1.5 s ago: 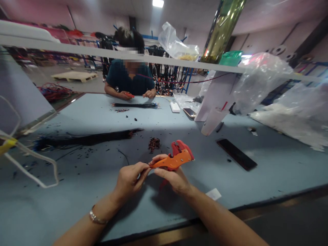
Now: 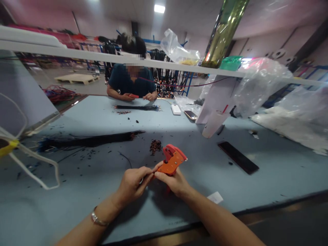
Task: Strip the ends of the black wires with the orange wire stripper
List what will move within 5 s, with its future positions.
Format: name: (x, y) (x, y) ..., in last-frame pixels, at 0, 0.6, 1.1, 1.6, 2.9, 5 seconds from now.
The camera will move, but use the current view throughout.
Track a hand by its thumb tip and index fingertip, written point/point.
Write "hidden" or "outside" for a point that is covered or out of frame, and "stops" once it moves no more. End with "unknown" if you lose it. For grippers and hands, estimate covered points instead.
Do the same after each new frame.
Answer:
orange wire stripper: (172, 164) (175, 160) (177, 158) (178, 157) (173, 161) hidden
single black wire: (131, 166) (149, 165) (146, 166) (137, 164) (109, 186) (108, 192)
left hand: (152, 175)/(154, 177) (143, 165)/(143, 166) (134, 165)/(140, 168) (120, 162)/(132, 164) (140, 160)/(141, 162) (153, 175)/(152, 184)
right hand: (155, 174)/(155, 171) (162, 167)/(161, 165) (166, 164)/(165, 163) (168, 165)/(166, 163) (164, 170)/(164, 171) unknown

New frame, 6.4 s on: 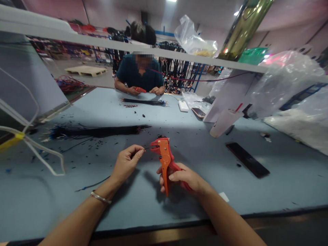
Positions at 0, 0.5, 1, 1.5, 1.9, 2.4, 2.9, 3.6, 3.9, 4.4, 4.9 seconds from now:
orange wire stripper: (166, 160) (164, 164) (163, 165) (163, 165) (163, 165) (163, 165) (162, 166) (163, 166) (163, 164) (164, 162) (169, 157)
right hand: (170, 179)/(159, 174) (169, 185)/(159, 180) (166, 181)/(159, 181) (163, 183)/(160, 185) (162, 184)/(160, 185) (161, 184)/(160, 186) (158, 184)/(161, 188) (158, 182)/(162, 187) (158, 179)/(164, 186) (160, 175)/(164, 181) (168, 171)/(162, 168)

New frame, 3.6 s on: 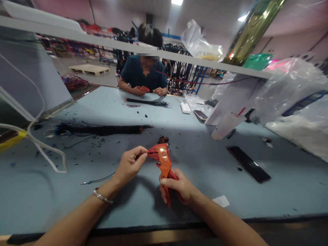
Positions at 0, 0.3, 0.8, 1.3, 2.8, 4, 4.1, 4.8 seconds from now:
orange wire stripper: (165, 166) (166, 164) (166, 162) (172, 157) (156, 166) (158, 161) stops
single black wire: (112, 175) (112, 174) (113, 173) (110, 176) (111, 181) stops
left hand: (148, 153)/(148, 158) (147, 153)/(148, 157) (147, 151)/(147, 155) (145, 150)/(146, 153) (154, 158)/(151, 158) (158, 160)/(158, 162) (158, 160)/(156, 163) (159, 157)/(152, 162)
right hand: (160, 182)/(163, 187) (160, 179)/(166, 186) (163, 176)/(166, 182) (170, 171)/(164, 169) (168, 176)/(163, 162) (167, 171)/(166, 164) (166, 171)/(166, 164) (165, 168)/(166, 164)

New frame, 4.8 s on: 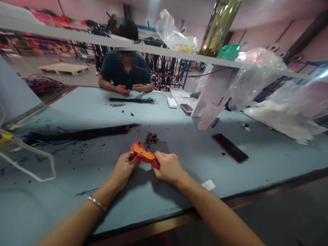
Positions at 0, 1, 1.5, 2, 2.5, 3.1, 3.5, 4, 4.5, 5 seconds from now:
orange wire stripper: (147, 156) (160, 147) (169, 141) (148, 168) (146, 160) (170, 150) (169, 170) (172, 151) (169, 154) (167, 172)
single black wire: (97, 189) (90, 191) (98, 182) (87, 187) (86, 187) (87, 186) (95, 178) stops
left hand: (145, 155)/(140, 161) (136, 149)/(136, 152) (133, 150)/(133, 153) (125, 146)/(125, 148) (125, 146)/(125, 148) (125, 147)/(126, 149) (127, 147)/(128, 149) stops
right hand: (155, 165)/(155, 161) (162, 155)/(154, 157) (171, 156)/(164, 152) (162, 169)/(158, 161) (161, 161)/(155, 149) (183, 154)/(177, 146) (179, 180)/(176, 163) (179, 161)/(180, 150) (176, 162)/(177, 152) (177, 179)/(174, 165)

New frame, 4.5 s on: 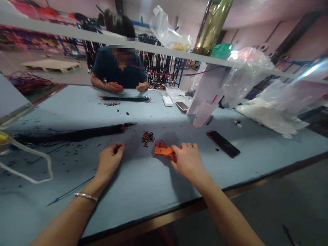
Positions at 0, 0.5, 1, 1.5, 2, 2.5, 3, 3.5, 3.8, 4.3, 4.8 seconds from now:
orange wire stripper: (166, 152) (164, 170) (155, 151) (150, 155) (152, 155) (150, 158) (150, 159) (149, 159) (149, 160) stops
left hand: (124, 146)/(125, 148) (124, 146)/(125, 148) (129, 147)/(130, 148) (127, 147)/(128, 148) (129, 148)/(130, 149) (130, 149)/(131, 152) (131, 151)/(133, 154) stops
right hand: (172, 159)/(173, 150) (174, 176)/(171, 162) (159, 166)/(149, 158) (156, 170)/(143, 166) (156, 168)/(145, 164) (156, 171)/(145, 167) (154, 172)/(145, 170) (153, 173)/(145, 170) (152, 173)/(145, 171) (151, 174)/(146, 173) (150, 175)/(150, 175)

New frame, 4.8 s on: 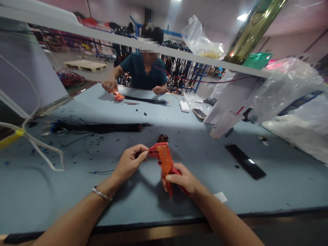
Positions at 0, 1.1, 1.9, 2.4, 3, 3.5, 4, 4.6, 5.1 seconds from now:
orange wire stripper: (167, 164) (165, 164) (165, 164) (165, 164) (165, 165) (164, 164) (162, 161) (162, 159) (177, 151)
single black wire: (111, 172) (110, 173) (110, 172) (110, 173) (109, 173) (109, 173) (107, 174) (106, 174) (103, 175)
left hand: (150, 151)/(150, 155) (150, 151)/(148, 156) (149, 152)/(148, 156) (150, 151)/(148, 156) (150, 151)/(148, 156) (149, 152)/(148, 156) (148, 149)/(145, 154) (149, 148)/(146, 153) (146, 147)/(145, 150)
right hand: (165, 178)/(164, 178) (164, 182)/(163, 181) (164, 182)/(162, 181) (164, 182)/(162, 179) (164, 182)/(162, 179) (162, 181)/(163, 182) (159, 174)/(161, 178) (158, 174)/(160, 176) (176, 160)/(169, 158)

